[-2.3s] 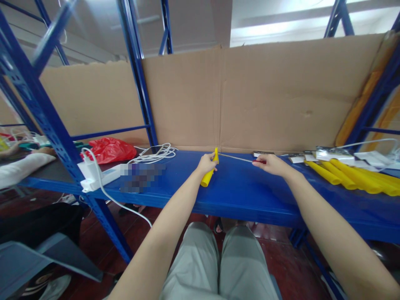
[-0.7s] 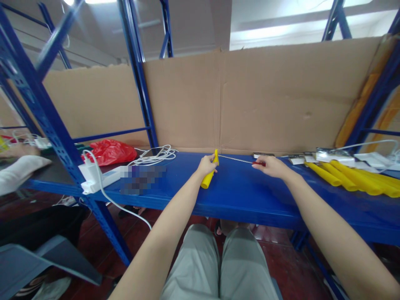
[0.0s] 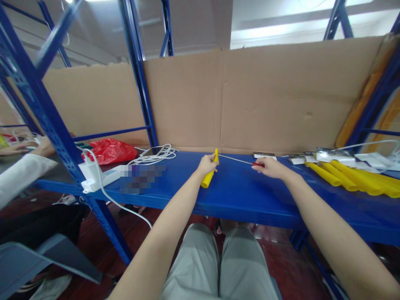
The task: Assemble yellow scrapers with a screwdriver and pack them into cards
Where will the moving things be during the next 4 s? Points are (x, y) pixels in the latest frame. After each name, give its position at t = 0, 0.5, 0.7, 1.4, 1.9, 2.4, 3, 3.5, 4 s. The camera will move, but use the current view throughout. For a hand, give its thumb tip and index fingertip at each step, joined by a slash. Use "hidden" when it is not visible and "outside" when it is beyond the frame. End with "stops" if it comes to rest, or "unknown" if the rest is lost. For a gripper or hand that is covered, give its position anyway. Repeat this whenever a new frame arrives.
red-handled screwdriver: (249, 163) (250, 164) (250, 164) (258, 166) (266, 168) (270, 169) stops
left hand: (217, 163)/(219, 157) (218, 163)/(219, 156) (217, 163)/(218, 155) (217, 165)/(215, 155) (218, 167)/(218, 158) (220, 167)/(222, 157) (220, 167)/(221, 158) (209, 158)/(208, 152) unknown
right hand: (252, 166)/(258, 170) (251, 167)/(257, 168) (252, 167)/(257, 168) (262, 170)/(266, 170) (268, 171)/(272, 172) (272, 172)/(276, 172) (271, 163)/(274, 162) (263, 158)/(274, 156) (266, 159)/(271, 158)

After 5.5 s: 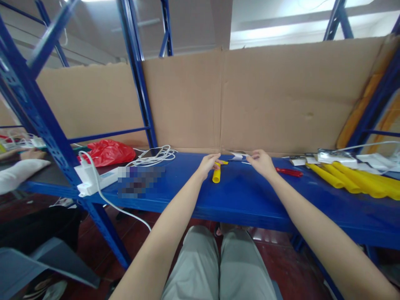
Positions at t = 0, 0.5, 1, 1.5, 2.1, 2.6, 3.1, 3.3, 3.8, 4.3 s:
yellow T-shaped scraper: (217, 171) (219, 172) (219, 172) (219, 172) (218, 171) (216, 171) (214, 161) (213, 162) (213, 161) (207, 159)
black and white packaging card: (238, 156) (235, 156) (230, 155) (232, 144) (230, 157) (231, 156) (234, 148) (230, 151) (229, 151) (230, 156)
left hand: (220, 154)/(222, 156) (229, 155)/(228, 161) (222, 154)/(220, 157) (215, 153)/(216, 152) (226, 171)/(221, 163) (220, 173)/(224, 167) (218, 162)/(217, 154) (215, 159)/(214, 150) (215, 154)/(218, 148) (206, 156)/(205, 149)
right hand: (247, 157)/(250, 153) (243, 159)/(246, 153) (239, 160)/(240, 154) (239, 149)/(246, 151) (240, 156)/(243, 158) (240, 158)/(243, 159) (240, 151)/(244, 154) stops

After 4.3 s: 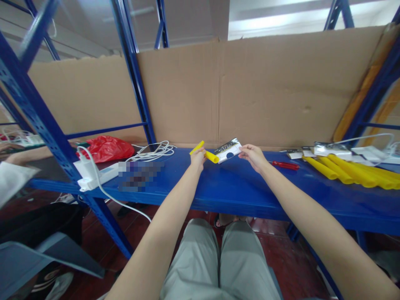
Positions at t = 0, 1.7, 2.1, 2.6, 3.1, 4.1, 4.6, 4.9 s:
yellow T-shaped scraper: (206, 153) hidden hidden (222, 158) (224, 161) (227, 166) (233, 164) (236, 166)
black and white packaging card: (228, 150) (220, 149) (219, 150) (220, 151) (222, 154) (221, 156) (226, 153) (227, 153)
right hand: (237, 148)/(241, 150) (230, 150)/(236, 153) (229, 152)/(236, 155) (229, 152)/(235, 154) (224, 158)/(228, 153) (222, 160)/(226, 154) (227, 156)/(230, 152) (227, 155)/(230, 153)

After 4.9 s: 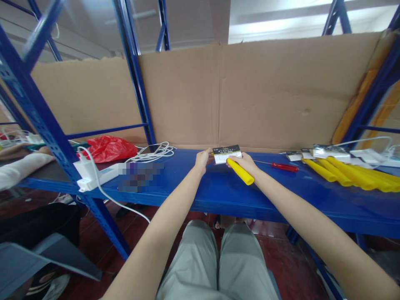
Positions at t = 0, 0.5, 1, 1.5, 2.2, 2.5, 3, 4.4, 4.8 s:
yellow T-shaped scraper: (236, 167) (239, 171) (241, 172) (241, 174) (240, 175) (234, 172) (237, 172) hidden (317, 167)
black and white packaging card: (227, 154) (229, 154) (228, 156) (226, 157) (225, 159) (220, 160) (219, 159) hidden (306, 153)
left hand: (211, 148)/(214, 150) (219, 152)/(218, 155) (222, 153)/(221, 155) (220, 153)/(220, 155) (218, 157)/(218, 153) (213, 156)/(211, 151) (212, 155)/(209, 150) stops
right hand: (227, 156)/(230, 155) (229, 157)/(233, 153) (229, 155)/(235, 153) (227, 157)/(231, 154) (228, 158)/(234, 154) (227, 165)/(231, 159) (231, 172)/(221, 165) unknown

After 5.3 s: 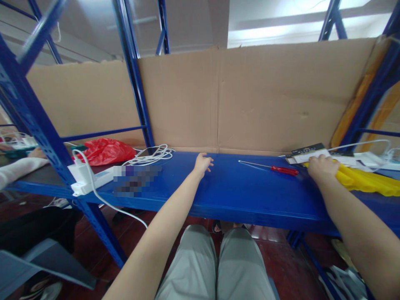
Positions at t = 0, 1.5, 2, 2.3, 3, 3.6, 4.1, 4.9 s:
yellow T-shaped scraper: (317, 169) (313, 170) (315, 171) (314, 169) (314, 170) (315, 170) (308, 163) (296, 153)
black and white packaging card: (308, 153) (301, 158) (301, 158) (301, 157) (301, 157) (301, 158) (294, 152) (282, 143)
left hand: (211, 160)/(207, 153) (179, 161)/(170, 154) (191, 155)/(189, 146) (187, 157)/(191, 154) (184, 155)/(187, 162) (184, 155)/(187, 162) (184, 156)/(187, 162) (205, 155)/(205, 157)
right hand: (314, 158)/(314, 160) (306, 159)/(305, 160) (306, 157)/(308, 155) (304, 157)/(307, 155) (304, 157)/(305, 156) (313, 160)/(317, 158) unknown

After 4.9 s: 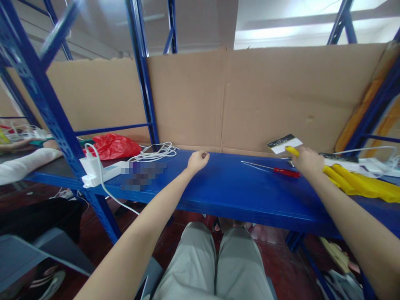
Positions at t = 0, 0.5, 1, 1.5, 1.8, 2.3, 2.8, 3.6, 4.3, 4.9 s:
yellow T-shaped scraper: (299, 155) (239, 156) (232, 156) (233, 164) (228, 159) (226, 156) (215, 159) (218, 165) (221, 168) (218, 169)
black and white packaging card: (285, 144) (234, 154) (233, 153) (226, 152) (226, 158) (225, 154) (238, 153) (248, 154) (251, 155) (254, 156)
left hand: (208, 154)/(208, 156) (225, 155)/(225, 153) (239, 160)/(239, 153) (226, 154)/(226, 152) (219, 148)/(221, 150) (210, 146)/(218, 146) (216, 152)/(214, 152) (219, 158)/(217, 152) (224, 160)/(220, 153) (223, 157)/(222, 155)
right hand: (293, 152)/(297, 151) (241, 158)/(240, 157) (236, 160)/(238, 155) (232, 157)/(229, 157) (236, 155)/(233, 156) (235, 151)/(238, 156) (246, 146)/(250, 151) (256, 156)/(254, 153) unknown

